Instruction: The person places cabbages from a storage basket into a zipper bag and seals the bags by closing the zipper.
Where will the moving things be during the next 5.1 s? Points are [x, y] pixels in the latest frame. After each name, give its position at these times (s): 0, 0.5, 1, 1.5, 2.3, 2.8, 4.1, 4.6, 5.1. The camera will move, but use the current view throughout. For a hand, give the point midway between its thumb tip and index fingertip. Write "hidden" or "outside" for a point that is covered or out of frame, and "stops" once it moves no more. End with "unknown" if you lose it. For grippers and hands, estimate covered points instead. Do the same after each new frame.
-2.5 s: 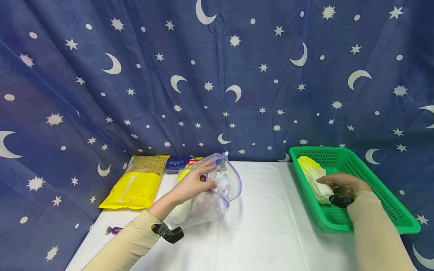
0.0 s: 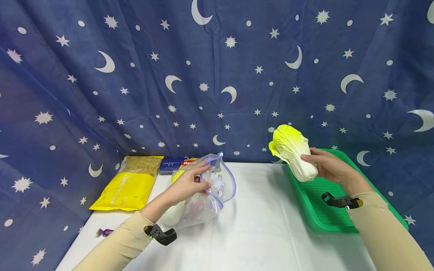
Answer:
napa cabbage: [294, 153] [272, 158] [248, 166] [236, 173] [234, 179] [230, 186] [232, 184] [230, 185] [228, 183]
right hand: [300, 153] [278, 158] [257, 165] [245, 171] [239, 178] [233, 187] [231, 181] stops

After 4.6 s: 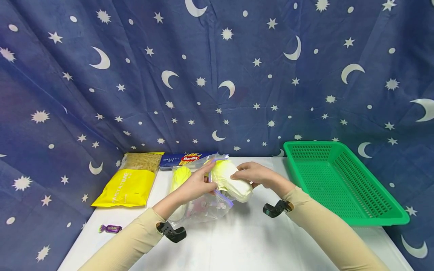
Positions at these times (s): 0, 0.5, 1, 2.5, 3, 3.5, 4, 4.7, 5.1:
napa cabbage: [229, 180] [227, 178] [224, 178] [218, 181] [217, 181] [217, 181] [216, 180] [210, 182] [210, 177]
napa cabbage: [180, 192] [180, 192] [180, 191] [183, 190] [183, 189] [183, 189] [183, 189] [181, 193] [188, 198]
clear zipper bag with purple seal: [202, 193] [202, 193] [203, 192] [207, 187] [208, 186] [208, 186] [207, 185] [204, 187] [206, 183]
left hand: [216, 173] [215, 175] [217, 178] [217, 175] [217, 174] [217, 175] [216, 175] [210, 167] [205, 158]
right hand: [231, 177] [232, 175] [230, 175] [230, 178] [242, 173] [240, 186] [236, 185] [232, 179] [232, 168]

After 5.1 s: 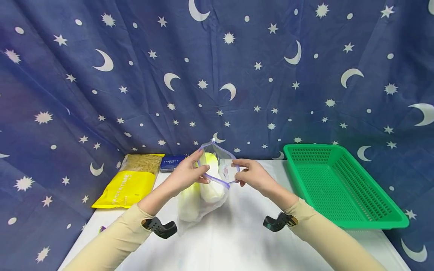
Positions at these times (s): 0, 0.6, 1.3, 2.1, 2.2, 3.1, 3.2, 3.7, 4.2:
napa cabbage: [211, 179] [214, 188] [229, 182] stops
napa cabbage: [189, 199] [203, 201] [225, 196] stops
clear zipper bag with purple seal: [207, 184] [214, 181] [228, 174] [228, 179] stops
left hand: [206, 159] [205, 153] [212, 152] [211, 150] [210, 149] [199, 142] [198, 139] [206, 132] [204, 137]
right hand: [233, 170] [236, 156] [240, 145] [239, 146] [238, 147] [237, 163] [237, 163] [238, 171] [251, 167]

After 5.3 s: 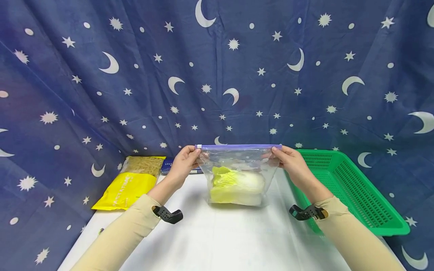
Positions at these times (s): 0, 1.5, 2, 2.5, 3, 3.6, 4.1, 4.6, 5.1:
right hand: [267, 151] [230, 131] [203, 147] [199, 150] [199, 152] [209, 152] [209, 153] [209, 153] [213, 152]

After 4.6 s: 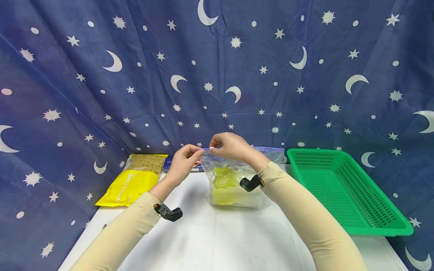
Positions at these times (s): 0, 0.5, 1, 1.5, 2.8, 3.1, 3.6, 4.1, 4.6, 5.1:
right hand: [210, 152] [214, 151] [222, 152] [228, 152] [244, 153] [247, 152] [255, 153] [264, 153] [272, 153] [278, 154]

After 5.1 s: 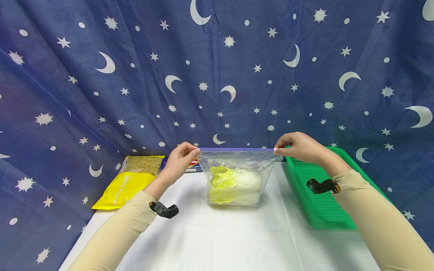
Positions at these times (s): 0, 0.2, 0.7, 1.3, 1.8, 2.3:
napa cabbage: [236, 179] [236, 179] [236, 180] [238, 172] [238, 166] [233, 189]
napa cabbage: [235, 197] [234, 197] [234, 198] [236, 189] [236, 177] [230, 176]
clear zipper bag with purple seal: [237, 176] [237, 176] [236, 177] [238, 168] [238, 167] [233, 187]
left hand: [198, 152] [198, 152] [196, 152] [201, 140] [200, 152] [196, 192]
right hand: [274, 152] [275, 152] [273, 154] [272, 140] [273, 155] [269, 196]

